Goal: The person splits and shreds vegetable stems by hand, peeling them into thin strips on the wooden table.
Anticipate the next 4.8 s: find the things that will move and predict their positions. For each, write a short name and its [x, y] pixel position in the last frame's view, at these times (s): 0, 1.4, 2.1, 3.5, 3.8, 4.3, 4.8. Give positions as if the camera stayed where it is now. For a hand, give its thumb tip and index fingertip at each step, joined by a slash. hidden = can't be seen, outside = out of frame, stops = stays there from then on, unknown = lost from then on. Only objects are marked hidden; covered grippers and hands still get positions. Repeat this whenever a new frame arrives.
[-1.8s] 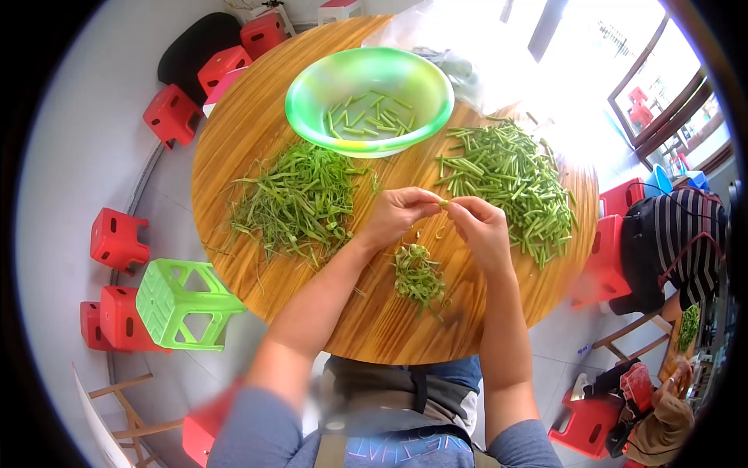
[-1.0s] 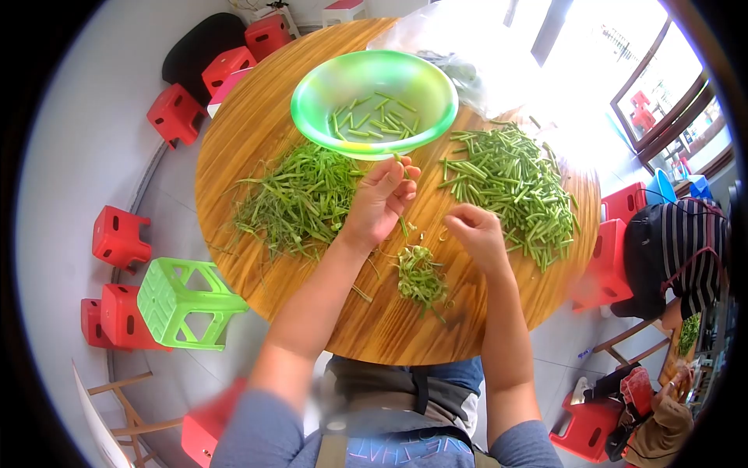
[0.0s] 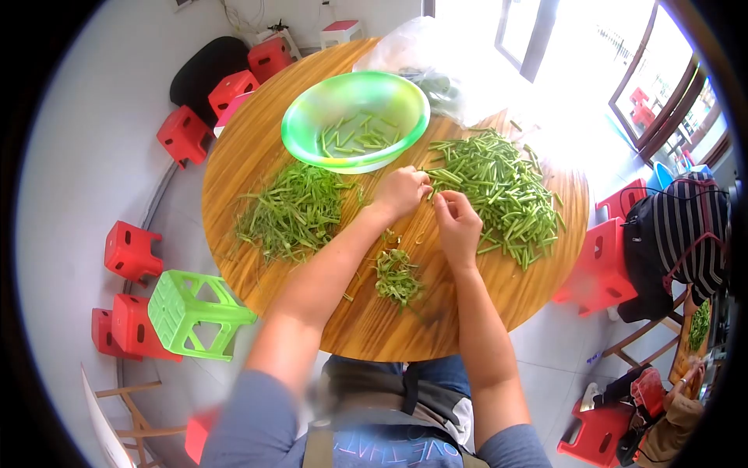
short green vegetable stem: [432, 191] [419, 207] stops
left hand: [428, 187]/[423, 185] [411, 211]/[414, 206] stops
right hand: [439, 198]/[441, 198] [429, 205]/[424, 207] [430, 204]/[425, 205] [431, 203]/[425, 205] [430, 206]/[424, 209] [432, 203]/[426, 203] [432, 205]/[427, 202]

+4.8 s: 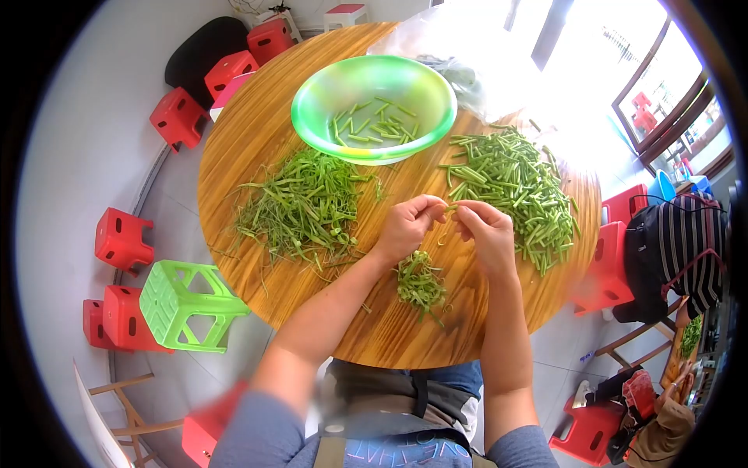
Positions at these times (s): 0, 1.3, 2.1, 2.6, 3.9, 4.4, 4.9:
short green vegetable stem: [451, 208] [418, 192] [429, 206] [433, 209] [403, 193] [439, 203] [451, 206]
left hand: [441, 208]/[445, 206] [409, 182]/[416, 181] [428, 194]/[428, 183] [434, 199]/[436, 187] [394, 176]/[406, 182] [431, 193]/[432, 210] [451, 212]/[454, 209]
right hand: [464, 208]/[457, 204] [432, 244]/[432, 247] [437, 226]/[437, 219] [437, 228]/[437, 221] [459, 222]/[454, 222] [450, 210]/[449, 199] [459, 210]/[456, 202]

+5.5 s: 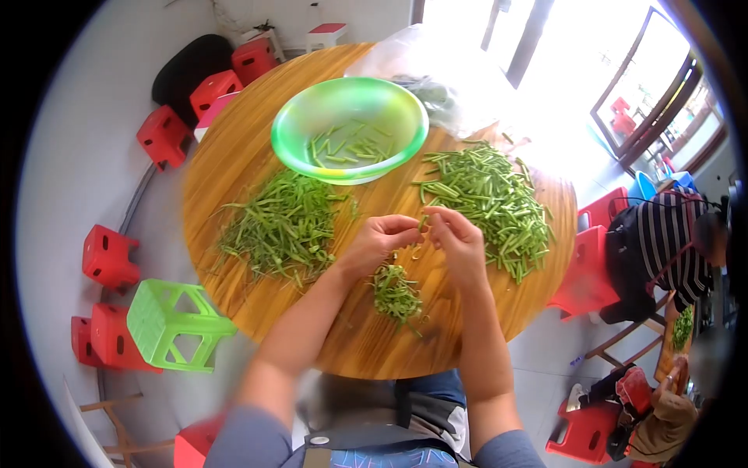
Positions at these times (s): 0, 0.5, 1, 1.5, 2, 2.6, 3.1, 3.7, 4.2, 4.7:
short green vegetable stem: [423, 222] [422, 223] [421, 227] [421, 221] [405, 214] [405, 215] [411, 217] [402, 201] hidden hidden
short green vegetable stem: hidden hidden hidden hidden hidden hidden hidden [446, 213] [422, 209] [424, 222]
left hand: [418, 232]/[423, 229] [415, 229]/[419, 224] [412, 231]/[418, 224] [411, 219]/[411, 215] [401, 213]/[407, 221] [402, 213]/[406, 221] [408, 218]/[415, 225] [395, 206]/[401, 214] [406, 219]/[409, 222] [416, 231]/[415, 226]
right hand: [436, 219]/[429, 213] [431, 222]/[425, 216] [431, 225]/[424, 221] [431, 221]/[426, 216] [416, 230]/[416, 220] [414, 235]/[415, 226] [413, 236]/[415, 230] [451, 215]/[449, 215] [433, 218]/[429, 214] [439, 219]/[430, 214]

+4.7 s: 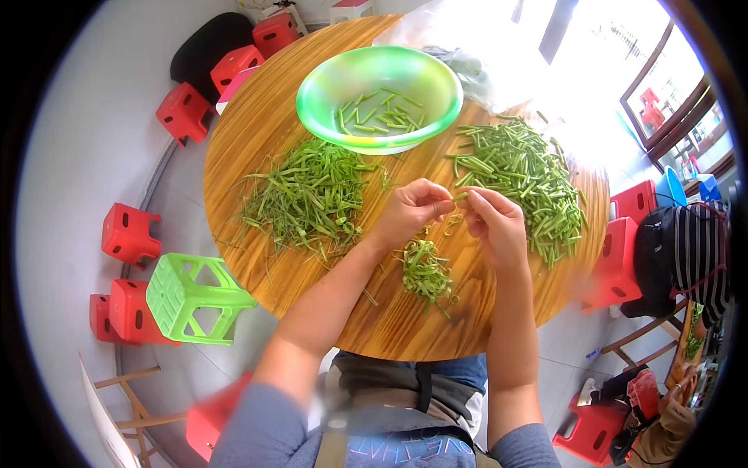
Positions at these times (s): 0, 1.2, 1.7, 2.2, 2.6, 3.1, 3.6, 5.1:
short green vegetable stem: [459, 197] [433, 208] [429, 207] [425, 209] hidden hidden hidden hidden
left hand: [450, 205]/[449, 200] [427, 175]/[426, 202] [418, 170]/[427, 205] [418, 165]/[436, 214] [420, 185]/[442, 216] [369, 240]/[475, 259] [411, 266]/[460, 269] [448, 212]/[438, 214]
right hand: [475, 194]/[466, 189] [443, 209]/[436, 207] [435, 213]/[433, 206] [428, 220]/[431, 205] [427, 225]/[431, 205] [498, 189]/[499, 184] [474, 197]/[475, 183] [503, 184]/[504, 184]

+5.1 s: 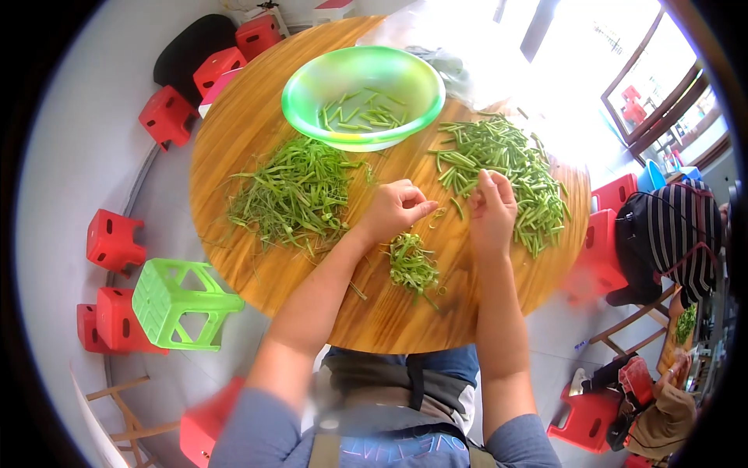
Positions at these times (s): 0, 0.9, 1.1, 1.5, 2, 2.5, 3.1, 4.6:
pale green vegetable stem: hidden hidden hidden hidden [526, 224] [407, 204] [399, 200] [420, 196]
left hand: [432, 204]/[423, 207] [407, 170]/[411, 180] [412, 171]/[415, 180] [413, 171]/[415, 183] [415, 170]/[417, 184] [383, 154]/[409, 176] [394, 157]/[402, 172] [415, 167]/[415, 178]
right hand: [486, 176]/[486, 175] [425, 209]/[428, 200] [420, 258]/[420, 247] [495, 241]/[498, 234] [519, 223]/[531, 217] [405, 207]/[410, 198] [409, 210]/[407, 202] [414, 210]/[414, 207]

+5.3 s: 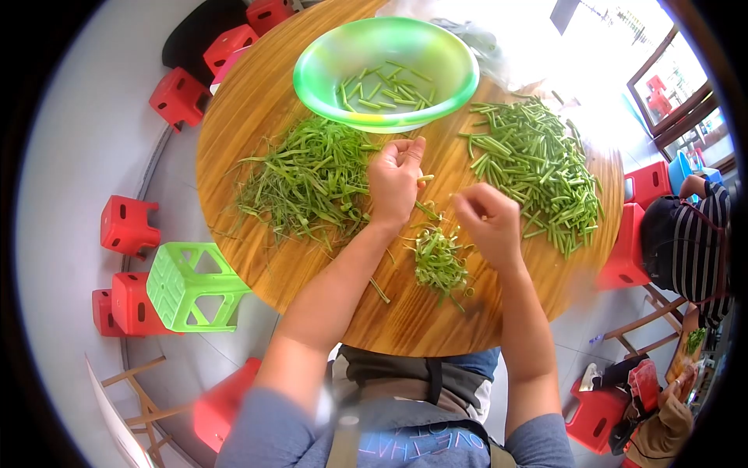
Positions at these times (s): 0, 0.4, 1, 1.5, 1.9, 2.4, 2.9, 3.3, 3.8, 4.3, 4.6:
pale green vegetable stem: [425, 178] [439, 195] hidden hidden hidden hidden hidden hidden hidden hidden hidden
pale green vegetable stem: hidden hidden hidden [537, 141] [530, 142] [439, 184] [441, 190] [443, 195] [438, 192] [441, 195] [443, 197]
left hand: [420, 140]/[420, 152] [444, 153]/[441, 164] [455, 169]/[454, 175] [453, 166]/[453, 175] [445, 154]/[450, 165] [442, 146]/[448, 165] [439, 147]/[442, 157] [448, 154]/[450, 164] [441, 148]/[442, 162] [442, 156]/[441, 163] [444, 157]/[443, 163]
right hand: [460, 202]/[459, 198] [446, 199]/[451, 191] [484, 133]/[487, 122] [536, 148]/[543, 147] [533, 147]/[537, 139] [442, 196]/[444, 182] [444, 202]/[448, 188] [450, 200]/[454, 193] [448, 195]/[439, 197] [452, 197]/[442, 202] [452, 198]/[445, 202]

